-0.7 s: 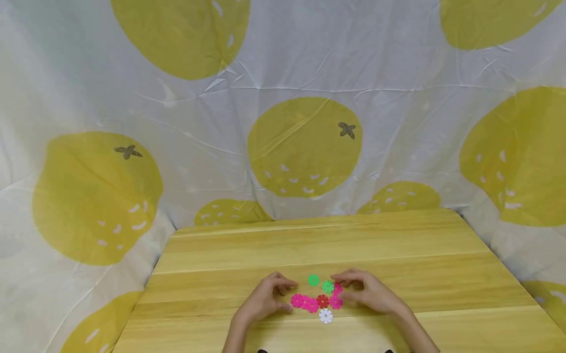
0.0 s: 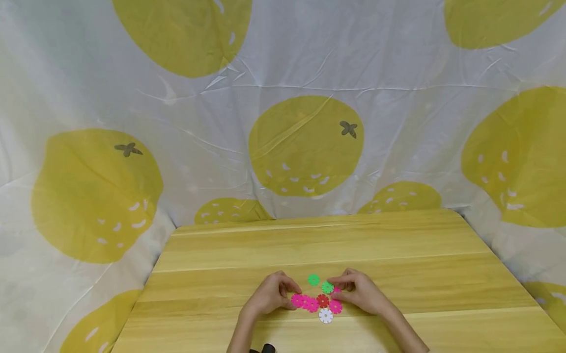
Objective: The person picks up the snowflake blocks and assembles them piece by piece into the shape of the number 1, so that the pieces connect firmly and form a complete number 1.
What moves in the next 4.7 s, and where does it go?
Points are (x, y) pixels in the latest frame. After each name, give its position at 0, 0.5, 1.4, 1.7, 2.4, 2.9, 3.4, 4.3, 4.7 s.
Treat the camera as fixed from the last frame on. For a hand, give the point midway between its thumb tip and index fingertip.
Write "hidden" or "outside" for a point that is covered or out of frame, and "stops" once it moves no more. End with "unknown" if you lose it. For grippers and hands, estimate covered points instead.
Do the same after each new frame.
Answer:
pink snowflake block: (297, 300) (294, 298) (296, 282) (303, 280) (310, 280) hidden hidden (301, 278) (300, 280)
green snowflake block: (327, 287) (331, 288) (338, 276) (329, 277) (320, 277) (321, 277) (320, 278) (310, 280) (309, 282)
left hand: (293, 303) (290, 301) (292, 282) (298, 280) (306, 281) (308, 281) (308, 282) (298, 280) (297, 282)
right hand: (324, 290) (327, 290) (333, 274) (325, 275) (317, 276) (318, 275) (317, 277) (321, 299) (319, 314)

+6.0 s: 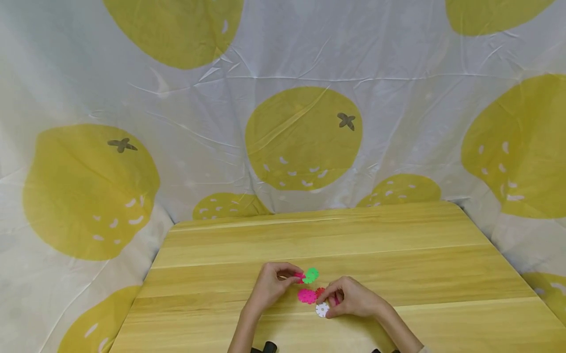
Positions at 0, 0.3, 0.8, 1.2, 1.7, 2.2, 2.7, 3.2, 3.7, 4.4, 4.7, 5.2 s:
white snowflake block: (323, 310) (324, 310) (321, 299) (323, 279) (323, 275) (322, 273) (322, 270) (320, 272) stops
right hand: (316, 313) (318, 312) (314, 300) (317, 280) (317, 275) stops

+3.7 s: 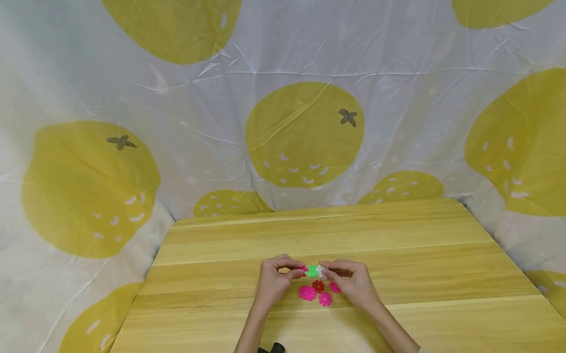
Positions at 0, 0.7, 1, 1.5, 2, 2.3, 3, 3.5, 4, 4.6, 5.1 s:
pink snowflake block: (302, 269) (303, 268) (304, 269) (304, 269) (301, 269) (300, 269) (293, 273) stops
green snowflake block: (311, 271) (312, 270) (313, 271) (312, 271) (311, 271) (310, 271) (304, 271) stops
white snowflake block: (320, 271) (321, 270) (321, 272) (320, 272) (319, 269) (318, 270) (314, 272) (309, 268) stops
pink snowflake block: (335, 286) (335, 286) (335, 286) (335, 286) (335, 286) (335, 286) (335, 286) (336, 286) (338, 286) (339, 287) (336, 272)
right hand: (316, 270) (317, 269) (315, 271) (316, 271) (316, 267) (315, 269) (324, 271) (328, 288) (329, 289) (332, 288) (329, 272)

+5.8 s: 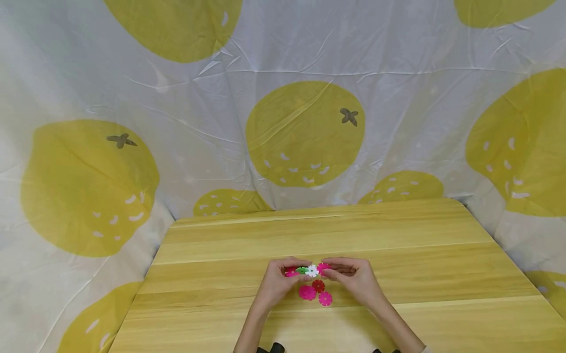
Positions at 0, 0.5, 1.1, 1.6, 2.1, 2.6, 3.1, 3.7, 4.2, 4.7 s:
green snowflake block: (302, 271) (301, 270) (302, 272) (303, 272) (302, 271) (302, 271) (302, 271) (300, 274) (295, 274) (289, 272)
white snowflake block: (311, 271) (312, 271) (313, 273) (313, 273) (313, 273) (313, 273) (312, 273) (309, 273) (305, 272) (298, 270)
pink snowflake block: (323, 269) (320, 270) (320, 272) (320, 272) (320, 272) (319, 272) (319, 272) (318, 272) (314, 272) (307, 270)
right hand: (318, 269) (317, 270) (317, 272) (316, 272) (317, 270) (317, 271) (318, 270) (315, 270) (315, 270) (322, 286)

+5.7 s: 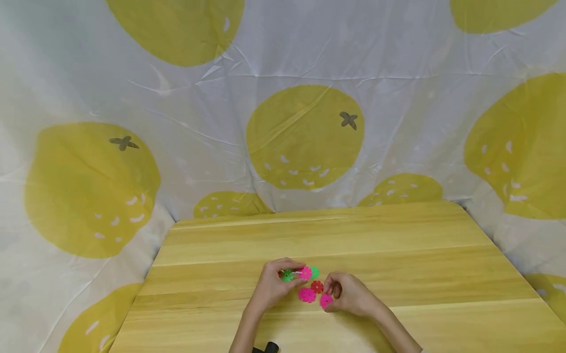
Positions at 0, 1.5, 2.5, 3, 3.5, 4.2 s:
pink snowflake block: (326, 300) (321, 273) (316, 276) stops
right hand: (319, 303) (316, 271) stops

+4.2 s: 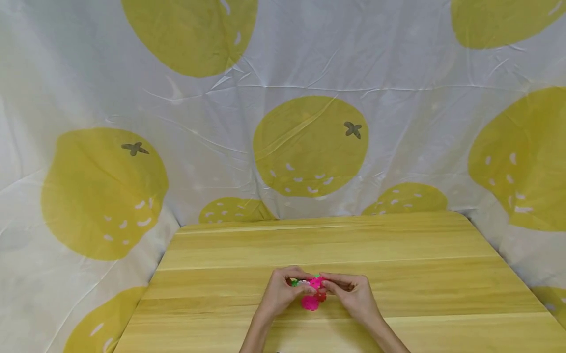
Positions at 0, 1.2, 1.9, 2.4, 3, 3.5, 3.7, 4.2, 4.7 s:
white snowflake block: (302, 283) (305, 284) hidden hidden (287, 282) stops
pink snowflake block: (314, 283) (314, 281) (308, 284) (300, 284) stops
pink snowflake block: (320, 282) (322, 282) (316, 285) (309, 285) stops
pink snowflake block: (311, 303) (311, 303) (311, 303) (311, 303) (311, 303) (311, 303) (312, 303) (316, 302) (318, 289)
left hand: (311, 285) (312, 286) (312, 287) (304, 286) (300, 287) stops
right hand: (316, 281) (318, 280) (313, 282) (323, 277) (313, 293) (304, 303) (304, 305) (309, 302) (315, 286)

